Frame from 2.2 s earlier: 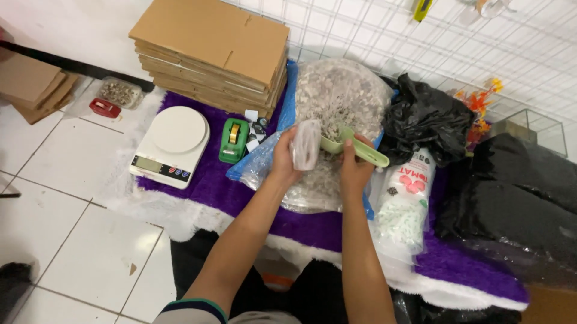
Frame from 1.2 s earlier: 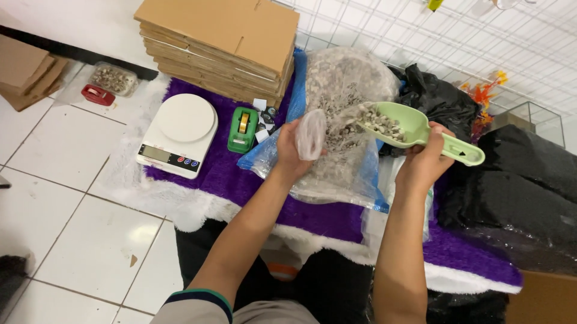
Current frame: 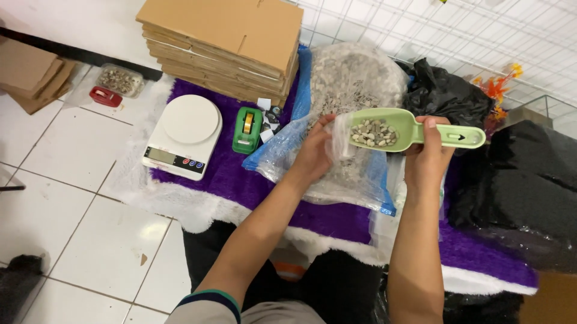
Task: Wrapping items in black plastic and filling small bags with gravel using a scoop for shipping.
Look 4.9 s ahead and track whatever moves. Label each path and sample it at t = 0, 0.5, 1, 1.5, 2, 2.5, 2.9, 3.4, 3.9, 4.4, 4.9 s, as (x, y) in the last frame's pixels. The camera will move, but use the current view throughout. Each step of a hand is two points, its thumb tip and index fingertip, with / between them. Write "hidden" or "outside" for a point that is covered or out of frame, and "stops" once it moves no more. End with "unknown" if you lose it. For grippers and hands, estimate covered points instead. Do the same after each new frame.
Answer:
light green plastic scoop: (406, 131) (410, 126) (418, 124) (418, 125) (417, 126) (420, 128) (419, 132) (379, 148) (362, 144) (375, 142) (407, 140)
small clear plastic bag: (340, 139) (344, 137) (347, 136) (344, 137) (343, 137) (340, 138) (338, 137) (305, 121) (304, 129) (317, 127) (322, 123)
left hand: (332, 131)/(335, 115) (337, 131)/(339, 122) (338, 131)/(341, 121) (336, 130)/(340, 120) (336, 129)/(341, 121) (334, 127)/(339, 120) (332, 125)/(339, 121) (300, 113)/(304, 109) (296, 112)/(308, 113) (311, 120)/(313, 111) (316, 124)/(316, 113)
right hand: (436, 120)/(425, 124) (434, 112)/(426, 117) (444, 110)/(436, 114) (444, 110)/(436, 114) (440, 110)/(431, 112) (442, 112)/(434, 115) (442, 121)/(434, 122) (393, 140)/(389, 142) (365, 148)/(365, 144) (398, 144)/(389, 141) (439, 147)/(430, 141)

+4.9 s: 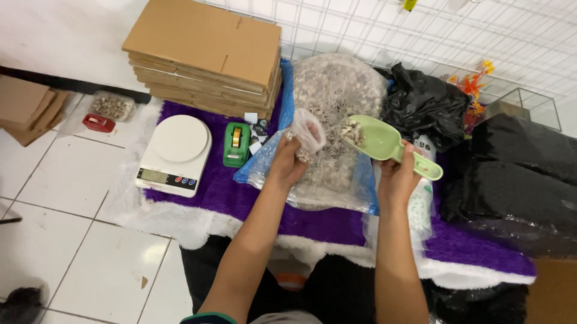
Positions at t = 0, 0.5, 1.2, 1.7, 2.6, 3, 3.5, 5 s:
light green plastic scoop: (386, 143) (388, 138) (391, 127) (388, 126) (390, 124) (383, 128) (363, 140) (370, 141)
small clear plastic bag: (307, 134) (311, 133) (317, 135) (317, 138) (318, 138) (317, 138) (314, 139) (310, 140)
left hand: (300, 135)/(299, 125) (303, 132)/(308, 121) (306, 133)/(313, 124) (306, 133)/(315, 126) (305, 133)/(316, 126) (305, 132)/(315, 126) (304, 131)/(315, 126) (310, 139)/(312, 130)
right hand: (415, 146)/(407, 142) (420, 139)/(409, 135) (426, 126)/(413, 123) (419, 122)/(407, 119) (420, 120)/(409, 116) (403, 121)/(395, 119) (367, 144)/(363, 136) (378, 139)/(373, 135)

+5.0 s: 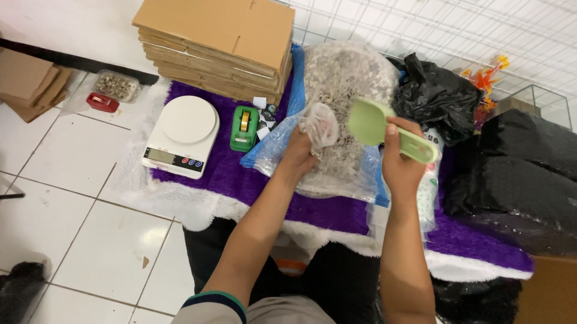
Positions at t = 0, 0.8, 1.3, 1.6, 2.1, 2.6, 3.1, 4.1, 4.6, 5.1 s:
light green plastic scoop: (383, 129) (365, 133) (381, 130) (386, 128) (404, 123) (400, 118) (389, 118) (385, 125) (354, 142) (351, 139)
left hand: (319, 126)/(320, 117) (316, 125)/(311, 100) (318, 123)/(315, 113) (313, 117)/(313, 107) (311, 118)/(313, 106) (320, 121)/(326, 115) (320, 123)/(325, 119) (322, 127)/(324, 116) (316, 126)/(317, 118) (312, 119)/(317, 121)
right hand: (392, 127)/(387, 122) (387, 136)/(380, 133) (412, 136)/(400, 128) (418, 131)/(407, 125) (439, 127)/(425, 121) (432, 111)/(417, 107) (411, 106)/(399, 104) (402, 120)/(396, 115) (365, 151)/(367, 140) (354, 148)/(361, 135)

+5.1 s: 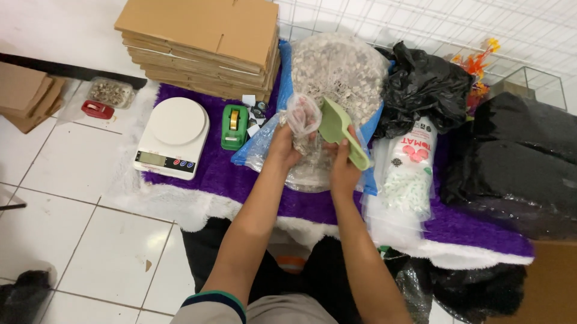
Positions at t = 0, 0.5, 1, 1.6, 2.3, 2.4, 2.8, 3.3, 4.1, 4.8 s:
small clear plastic bag: (302, 117) (307, 115) (282, 131) (275, 126) (271, 120) (266, 122) (250, 113) (181, 99) (160, 111) (158, 114)
left hand: (299, 112)/(304, 113) (300, 117)/(299, 113) (289, 133)/(278, 122) (189, 179)/(176, 168) (181, 178)/(160, 156) (157, 163)/(139, 149) (112, 149)/(124, 146) (112, 149)/(127, 151) (107, 148)/(125, 150) (104, 147)/(124, 150)
right hand: (342, 138)/(349, 124) (331, 148)/(324, 151) (290, 144)/(294, 130) (289, 126)/(289, 116) (285, 120)/(286, 110) (279, 121)/(280, 111) (262, 113)/(264, 102) (196, 103)/(192, 91) (178, 112)/(176, 102) (195, 106)/(187, 98)

